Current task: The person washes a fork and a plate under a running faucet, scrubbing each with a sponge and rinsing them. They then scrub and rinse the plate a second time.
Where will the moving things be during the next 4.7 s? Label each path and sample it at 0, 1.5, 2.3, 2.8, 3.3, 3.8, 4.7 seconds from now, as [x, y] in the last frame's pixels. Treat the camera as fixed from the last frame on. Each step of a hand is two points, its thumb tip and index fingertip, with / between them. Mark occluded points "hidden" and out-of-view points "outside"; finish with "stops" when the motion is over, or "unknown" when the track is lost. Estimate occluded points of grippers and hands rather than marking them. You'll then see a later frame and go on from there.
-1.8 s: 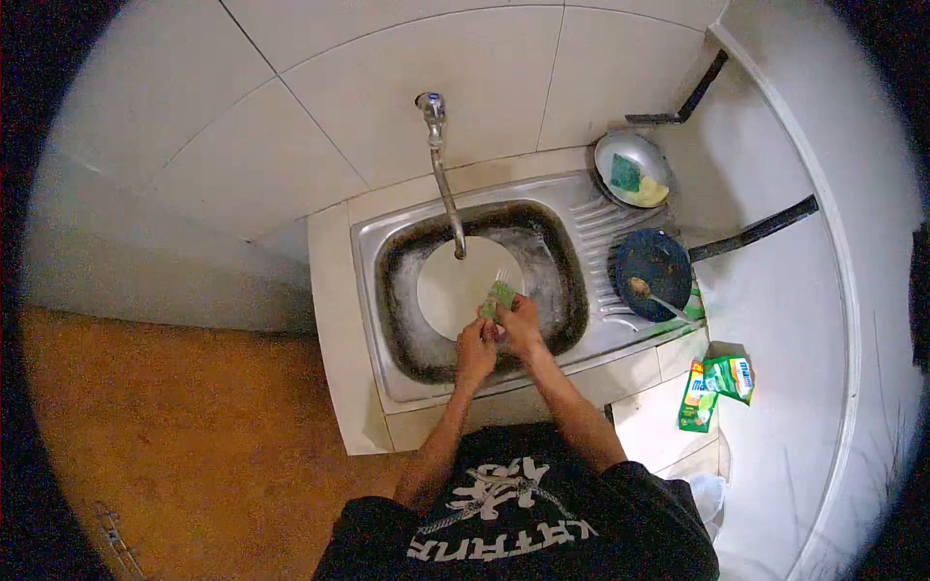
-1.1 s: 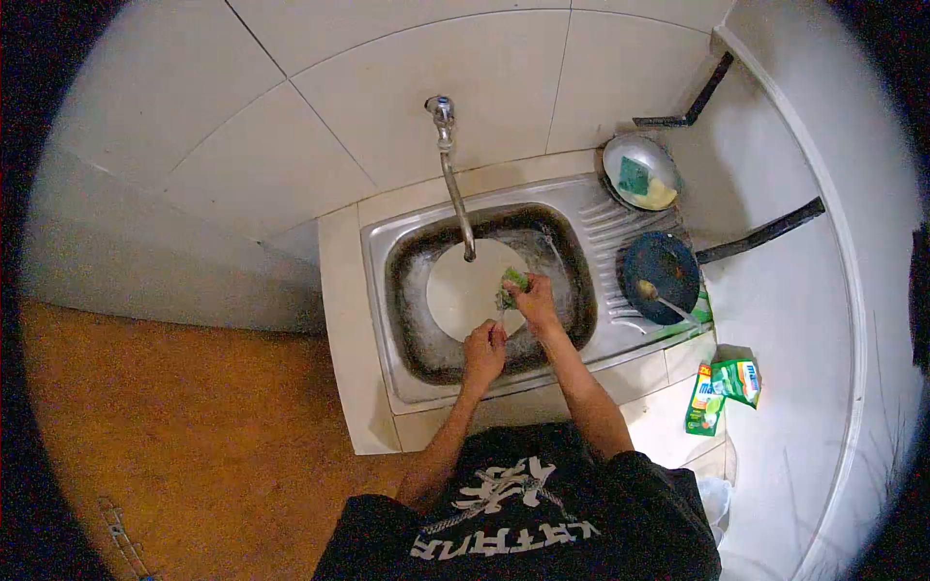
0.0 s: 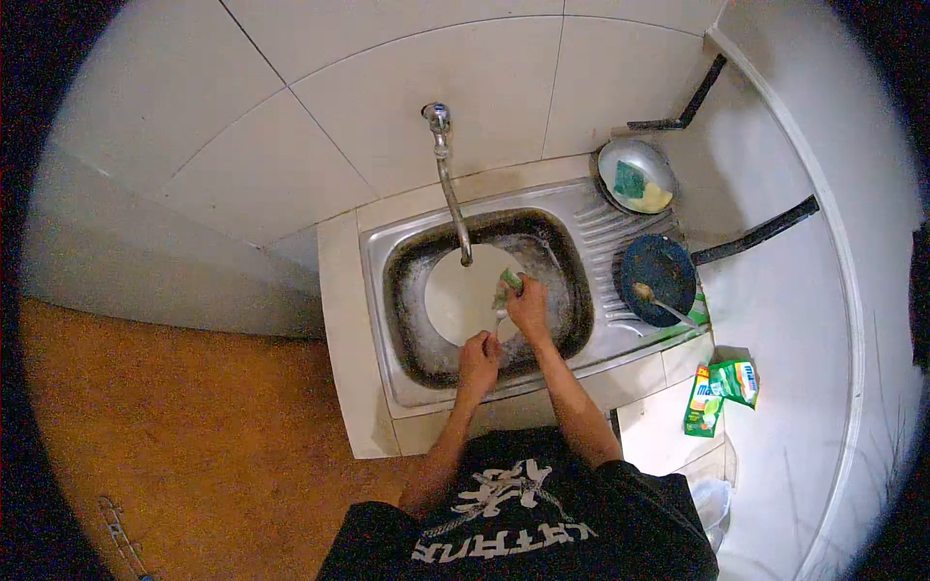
metal fork: [497, 324] [484, 312] [490, 321] [491, 322] [500, 341] [499, 341] [479, 343]
light green sponge: [509, 285] [536, 268] [520, 301] [517, 300] [516, 304] [509, 304] hidden
left hand: [492, 334]/[491, 343] [482, 326]/[487, 333] [488, 329]/[488, 330] [486, 334]/[486, 329] [492, 349]/[493, 338] [490, 353]/[493, 347] [468, 352]/[470, 351]
right hand: [504, 288]/[513, 278] [534, 265]/[538, 258] [528, 288]/[517, 280] [509, 299]/[508, 287] [530, 281]/[511, 291] [511, 283]/[508, 286] [487, 291]/[489, 290]

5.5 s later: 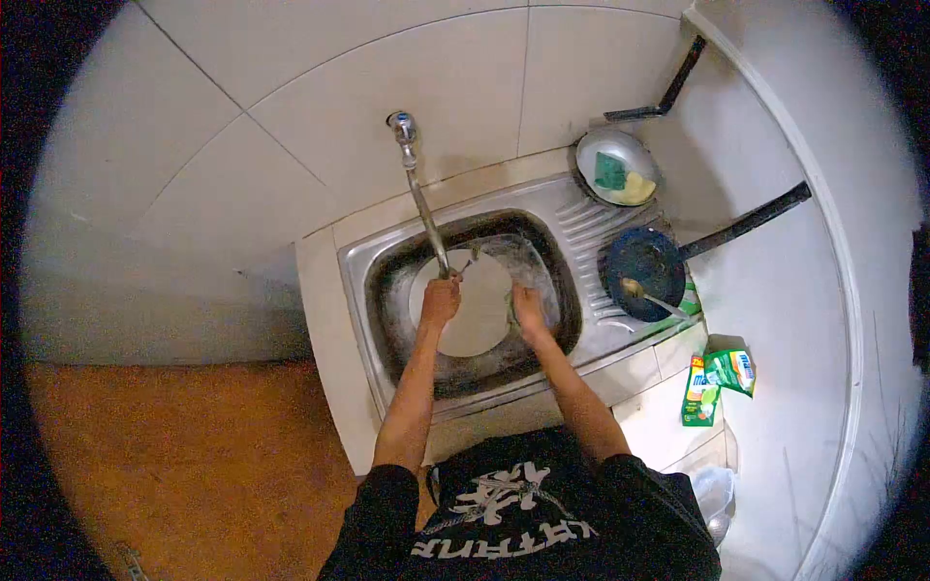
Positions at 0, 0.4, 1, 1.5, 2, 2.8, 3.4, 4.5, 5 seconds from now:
metal fork: [458, 276] [457, 273] [446, 299] [450, 299] [451, 300] [456, 304] [462, 307] [462, 313] [460, 314]
light green sponge: [513, 311] [512, 318] [499, 310] [496, 316] [488, 310] [488, 301] [475, 303] [468, 304] [465, 307]
left hand: [456, 280]/[455, 280] [462, 265]/[450, 278] [449, 283]/[456, 284] [458, 285]/[455, 302] [451, 293]/[455, 309] [456, 307]/[461, 305] [459, 313]/[464, 310] [456, 327]/[464, 322] [452, 328]/[459, 323]
right hand: [516, 284]/[510, 296] [512, 293]/[510, 305] [510, 288]/[496, 296] [504, 294]/[493, 303] [496, 288]/[483, 298] [488, 290]/[487, 291] [475, 308]/[478, 291] [476, 311]/[471, 296] [473, 314]/[467, 300]

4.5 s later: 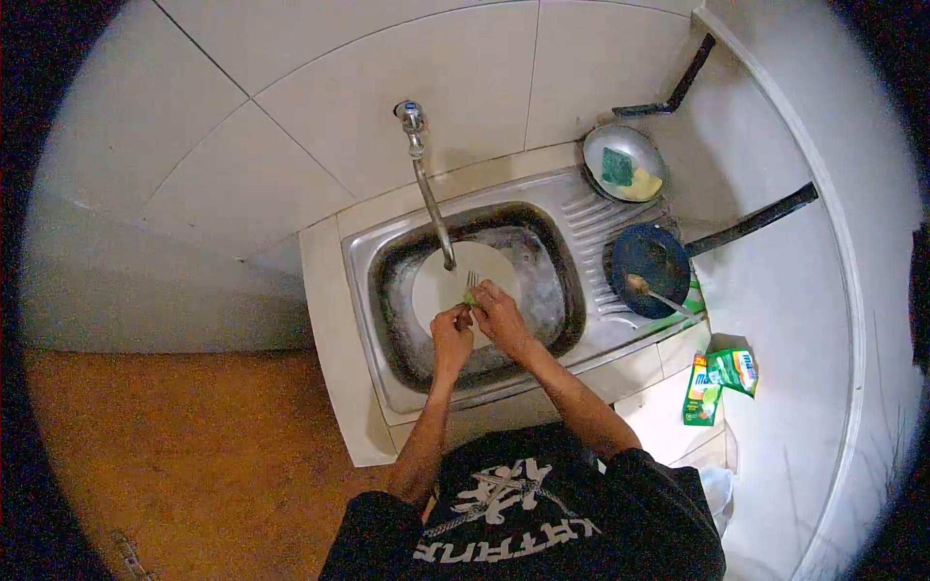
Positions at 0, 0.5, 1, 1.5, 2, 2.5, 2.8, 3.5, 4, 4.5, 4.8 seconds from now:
metal fork: [466, 305] [464, 306] [464, 306] [460, 306] [468, 320] [476, 331] [481, 333] [446, 328] [461, 325] [481, 336] [473, 333]
light green sponge: [472, 296] [470, 299] [468, 300] [470, 309] [494, 300] [488, 304] [490, 302] [495, 297] [498, 294] [500, 288] [500, 285]
left hand: [460, 319]/[468, 314] [456, 320]/[463, 315] [458, 322]/[464, 316] [453, 314]/[458, 311] [470, 311]/[475, 318] [483, 324]/[478, 325] [485, 330]/[484, 330] [445, 338]/[446, 337] [466, 314]/[465, 317] [485, 323]/[481, 327] [479, 327]/[476, 334]
right hand: [481, 304]/[476, 288] [477, 306]/[472, 293] [474, 310]/[471, 297] [474, 320]/[470, 305] [502, 288]/[497, 286] [497, 281]/[482, 291] [490, 275]/[494, 280] [521, 256]/[528, 263] [518, 269]/[498, 275] [485, 268]/[491, 273] [470, 277]/[474, 271]

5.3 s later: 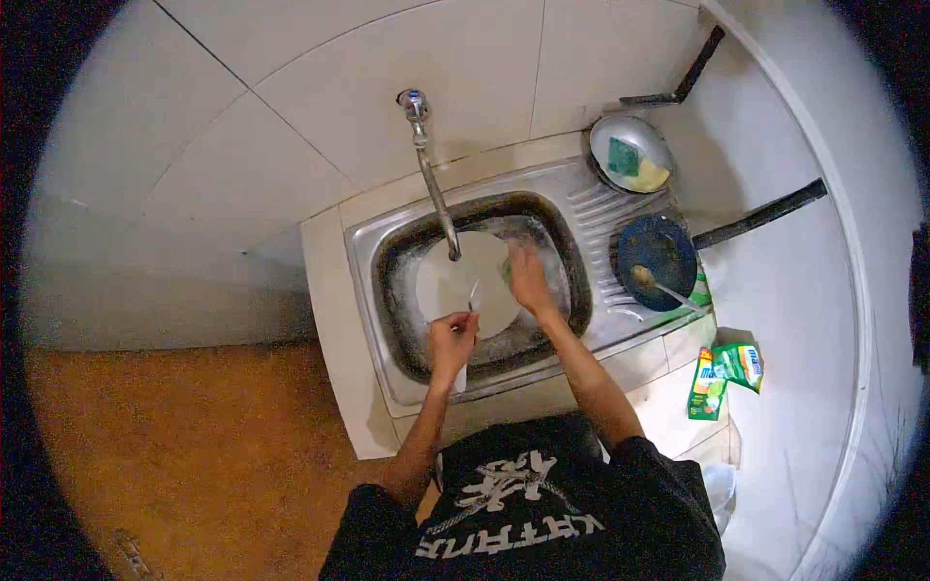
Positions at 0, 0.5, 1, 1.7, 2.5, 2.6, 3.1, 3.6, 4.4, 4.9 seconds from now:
metal fork: [469, 318] [472, 319] [471, 318] [463, 262] [461, 219] [463, 221] [469, 229] [454, 272] [455, 300] [455, 307]
light green sponge: [507, 269] [484, 294] [486, 283] [524, 279] [517, 288] [520, 287] [520, 289] [519, 294] stops
left hand: [476, 315]/[474, 321] [473, 317]/[479, 324] [471, 319]/[474, 330] [467, 260]/[470, 269] [464, 214]/[459, 222] [467, 214]/[466, 218] [466, 230]/[471, 239] [455, 269]/[464, 271] [456, 297]/[463, 301] [454, 311]/[461, 315]
right hand: [507, 258]/[512, 249] [487, 305]/[485, 287] [489, 304]/[481, 289] [519, 278]/[531, 266] [516, 288]/[525, 273] [515, 289]/[522, 274] [514, 291]/[516, 283] [515, 294]/[520, 286] [512, 297]/[513, 290] [511, 298]/[513, 291]

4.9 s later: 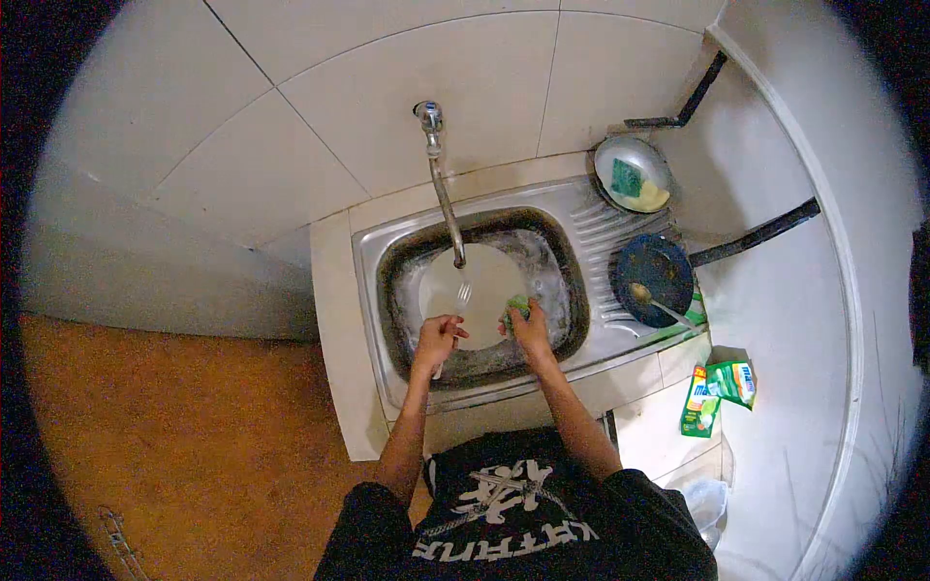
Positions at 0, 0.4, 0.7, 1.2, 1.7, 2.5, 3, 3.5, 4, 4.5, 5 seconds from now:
metal fork: [456, 315] [453, 306] [452, 307] [456, 317] [457, 292] [466, 246] [461, 281] [466, 253] [453, 250] [458, 259] [467, 283]
left hand: [456, 318]/[462, 323] [458, 309]/[462, 309] [457, 305]/[459, 302] [456, 320]/[461, 315] [461, 295]/[465, 293] [469, 244]/[467, 251] [465, 267]/[472, 276] [468, 241]/[473, 239] [447, 232]/[457, 234] [448, 237]/[462, 241] [466, 266]/[479, 266]

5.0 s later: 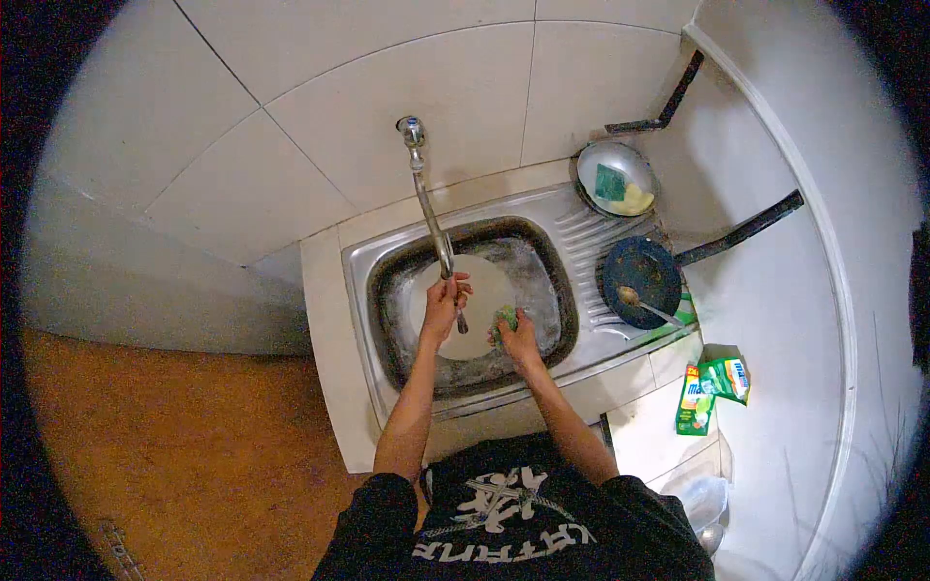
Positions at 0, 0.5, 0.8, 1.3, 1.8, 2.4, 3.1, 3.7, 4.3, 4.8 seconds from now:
metal fork: [455, 293] [457, 314] [455, 319] [455, 320] [454, 331] [455, 284] [449, 270] [453, 306] [449, 250] [450, 254]
left hand: [454, 277]/[466, 277] [457, 299]/[468, 293] [455, 307]/[467, 306] [458, 315]/[467, 320] [456, 325]/[465, 328] [455, 274]/[463, 286] [451, 260]/[454, 279] [455, 288]/[462, 291] [457, 259]/[459, 259] [455, 260]/[454, 269]

